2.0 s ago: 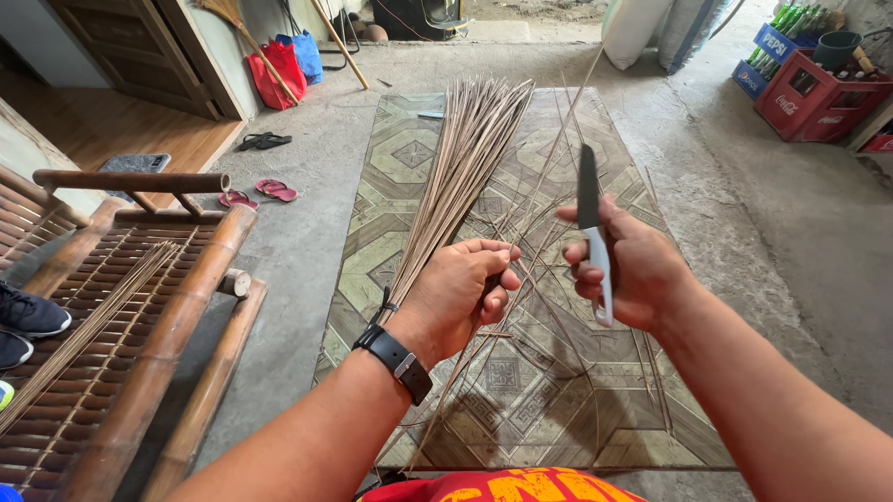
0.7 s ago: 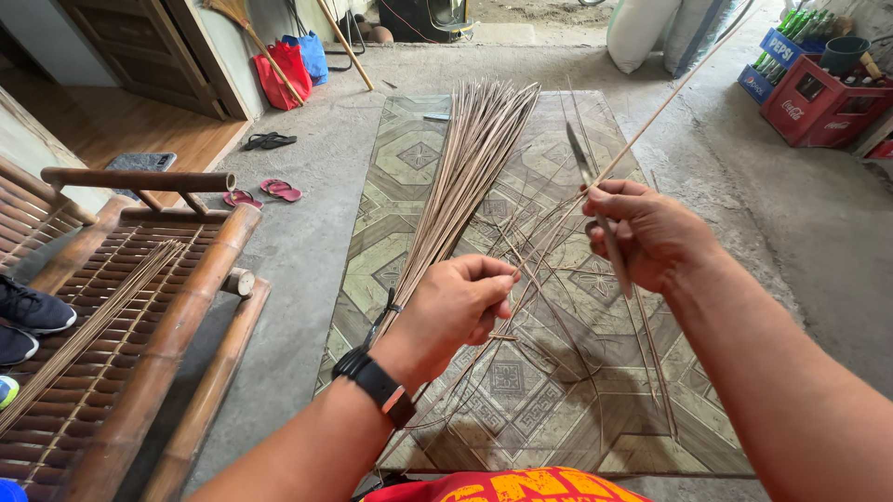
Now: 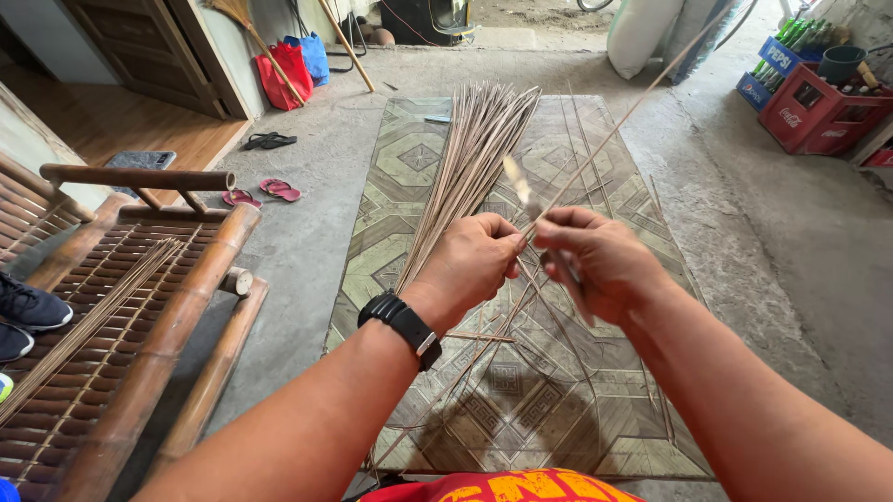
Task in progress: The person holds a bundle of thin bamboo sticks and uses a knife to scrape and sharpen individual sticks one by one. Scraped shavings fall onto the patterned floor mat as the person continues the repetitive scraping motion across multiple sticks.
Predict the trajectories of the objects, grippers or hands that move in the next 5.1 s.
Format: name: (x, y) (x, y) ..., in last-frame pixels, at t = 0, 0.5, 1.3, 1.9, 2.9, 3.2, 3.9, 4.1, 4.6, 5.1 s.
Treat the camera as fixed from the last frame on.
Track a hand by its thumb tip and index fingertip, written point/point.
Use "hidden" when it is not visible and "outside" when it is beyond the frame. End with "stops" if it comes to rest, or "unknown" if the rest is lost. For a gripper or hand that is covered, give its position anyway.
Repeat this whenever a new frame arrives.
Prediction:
white-handled knife: (547, 237) (590, 203) (560, 225) (521, 232) (575, 202) (587, 201) (591, 180) (563, 207) (632, 172) (683, 118)
single thin bamboo stick: (530, 229) (547, 224) (514, 243) (503, 234) (467, 276) (442, 302) (426, 300) (460, 264) (489, 268) (415, 338)
left hand: (523, 234)/(525, 248) (484, 290)/(483, 304) (497, 261)/(496, 275) (504, 226)/(505, 243) (449, 296)/(450, 310) (420, 315)/(422, 330) (413, 300)/(417, 311) (455, 268)/(462, 277) (487, 274)/(487, 289) (396, 348)/(400, 364)
right hand: (543, 223)/(540, 222) (585, 189)/(586, 187) (553, 210)/(553, 208) (517, 219)/(516, 218) (572, 184)/(571, 185) (581, 181)/(581, 180) (562, 147)/(570, 167) (516, 204)/(523, 216) (596, 155)/(594, 165) (683, 85)/(667, 107)

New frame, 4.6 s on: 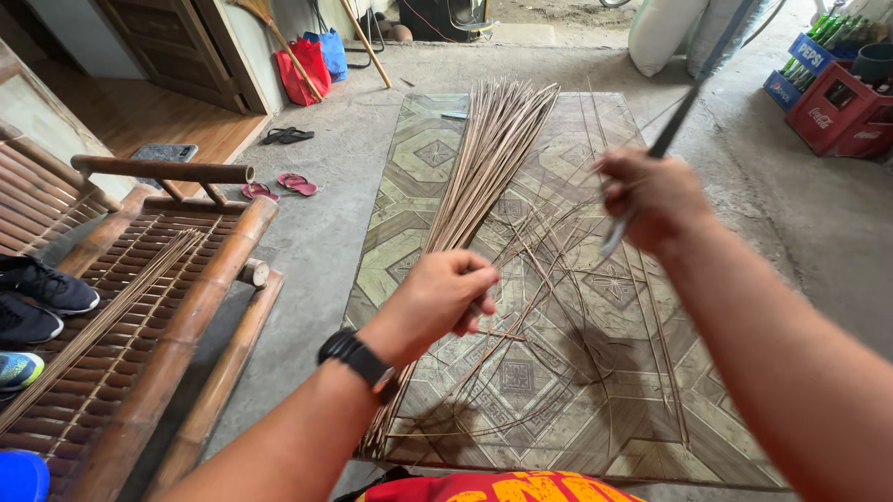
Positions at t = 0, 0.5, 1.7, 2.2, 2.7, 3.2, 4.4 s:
white-handled knife: (646, 170) (702, 116) (579, 254) (569, 236) (587, 216) (563, 228) (546, 233)
single thin bamboo stick: (498, 265) (422, 333) (505, 245) (520, 243) (521, 249) (509, 255) (502, 249)
left hand: (495, 271)/(495, 286) (403, 342)/(407, 358) (512, 224)/(514, 227) (525, 231)/(536, 228) (521, 245)/(532, 243) (524, 223)/(532, 231) (524, 202)/(528, 207)
right hand: (610, 153)/(607, 163) (702, 81)/(684, 105) (572, 230)/(559, 226) (564, 213)/(547, 202) (586, 193)/(572, 185) (562, 204)/(547, 197) (548, 208)/(530, 198)

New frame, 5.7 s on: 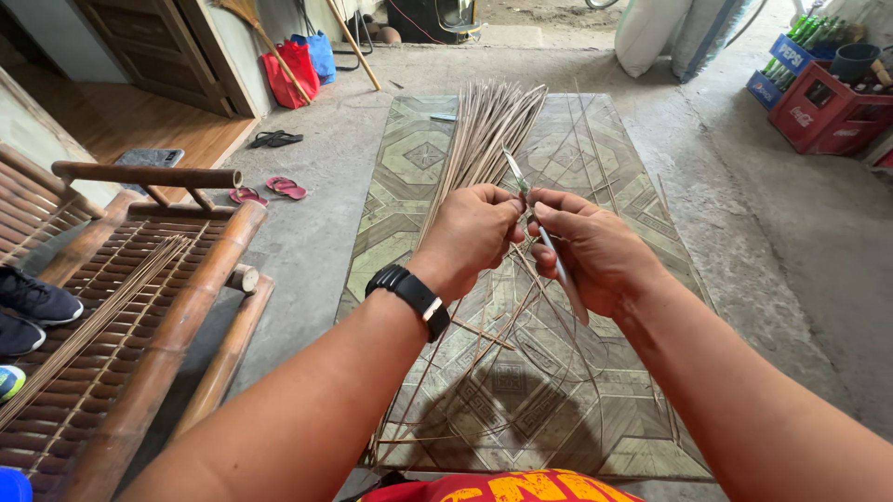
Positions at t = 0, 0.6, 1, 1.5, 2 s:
white-handled knife: (543, 234) (570, 208) (581, 188) (556, 193) (541, 195)
single thin bamboo stick: (500, 244) (493, 258) (459, 292) (416, 334) (391, 358)
left hand: (521, 198)/(523, 208) (499, 247)/(501, 261) (450, 293)/(456, 307) (405, 345)/(412, 356) (379, 366)/(388, 378)
right hand: (543, 206)/(527, 195) (565, 179)/(554, 175) (576, 164)/(567, 157) (549, 178)/(540, 167) (533, 180)/(527, 174)

